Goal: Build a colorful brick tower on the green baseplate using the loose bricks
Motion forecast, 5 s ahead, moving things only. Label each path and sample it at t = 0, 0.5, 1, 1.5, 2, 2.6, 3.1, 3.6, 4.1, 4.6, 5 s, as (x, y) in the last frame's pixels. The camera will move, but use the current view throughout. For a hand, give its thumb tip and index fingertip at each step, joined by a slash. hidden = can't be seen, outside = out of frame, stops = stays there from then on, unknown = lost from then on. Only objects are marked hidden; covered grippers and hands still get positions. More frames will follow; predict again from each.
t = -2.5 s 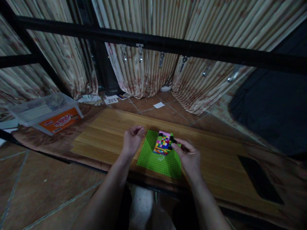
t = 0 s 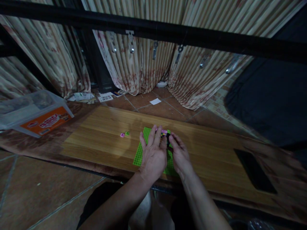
small pink brick: (122, 135) (122, 135) (130, 139) (139, 144) (153, 151) (152, 151) hidden hidden hidden hidden hidden
small lime green brick: (128, 134) (128, 134) (125, 135) (138, 138) (159, 144) (165, 143) (164, 149) (163, 145) (163, 141) stops
left hand: (164, 147)/(168, 137) (165, 148)/(169, 137) (127, 135)/(127, 129) (128, 133)/(129, 134) (158, 143)/(157, 143) (156, 142)/(160, 143) (165, 150)/(165, 156) (169, 149)/(166, 157) (160, 145)/(162, 139) (164, 149)/(165, 140) (164, 150)/(165, 140)
right hand: (169, 136)/(169, 133) (168, 136)/(170, 132) (184, 134)/(184, 133) (185, 135)/(184, 133) (163, 154)/(159, 142) (167, 145)/(167, 142) (166, 152)/(166, 151) (166, 156)/(164, 150) (166, 143)/(163, 138) (171, 140)/(167, 135) (168, 140)/(164, 138)

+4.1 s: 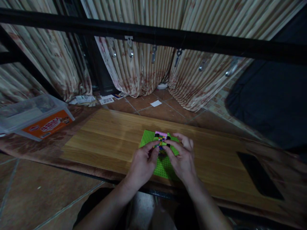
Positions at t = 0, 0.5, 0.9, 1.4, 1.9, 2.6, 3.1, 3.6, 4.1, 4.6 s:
small pink brick: hidden hidden hidden hidden (150, 152) (165, 142) (162, 143) (159, 151) (162, 148) (149, 225)
left hand: (160, 149)/(162, 143) (164, 153)/(165, 143) (164, 153)/(166, 144) (164, 152)/(164, 143) (139, 134)/(157, 137) (144, 138)/(146, 136) (160, 144)/(161, 144) (159, 144)/(159, 149) (156, 139)/(155, 145) (148, 139)/(147, 137)
right hand: (166, 146)/(164, 142) (171, 143)/(167, 139) (168, 144)/(164, 141) (167, 144)/(163, 143) (164, 155)/(160, 147) (167, 144)/(165, 143) (166, 143)/(163, 140) (164, 150)/(158, 144) (163, 150)/(160, 146) (174, 142)/(171, 141)

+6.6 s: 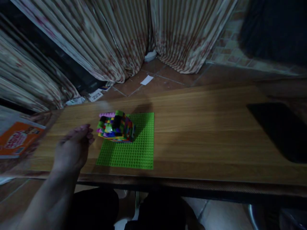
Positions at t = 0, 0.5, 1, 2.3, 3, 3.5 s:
small pink brick: hidden hidden (173, 179) (86, 131) (88, 132) (99, 128)

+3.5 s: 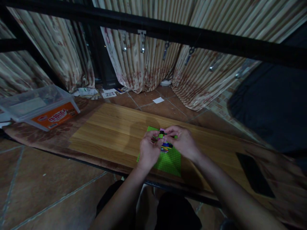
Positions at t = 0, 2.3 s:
black smartphone: (254, 174) outside
left hand: (162, 139)/(160, 134) outside
right hand: (165, 138)/(163, 134) outside

